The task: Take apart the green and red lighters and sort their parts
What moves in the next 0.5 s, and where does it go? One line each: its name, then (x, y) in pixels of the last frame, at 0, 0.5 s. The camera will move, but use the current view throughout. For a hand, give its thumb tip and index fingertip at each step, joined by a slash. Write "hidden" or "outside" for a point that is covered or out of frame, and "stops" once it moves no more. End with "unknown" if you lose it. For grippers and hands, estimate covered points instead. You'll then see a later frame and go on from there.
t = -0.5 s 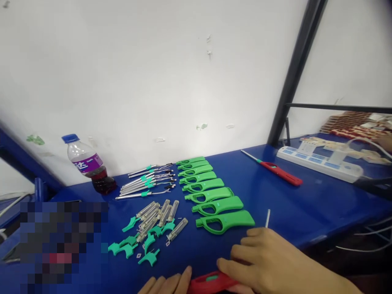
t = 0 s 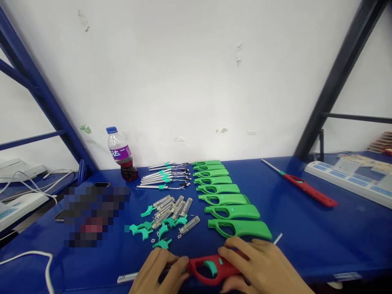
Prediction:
red lighter casing, inner-ribbed half: (217, 272) (210, 267)
red lighter casing, cover half: (220, 265) (210, 260)
small screwdriver: (276, 241) (258, 241)
right hand: (227, 284)/(220, 253) (205, 279)/(206, 248)

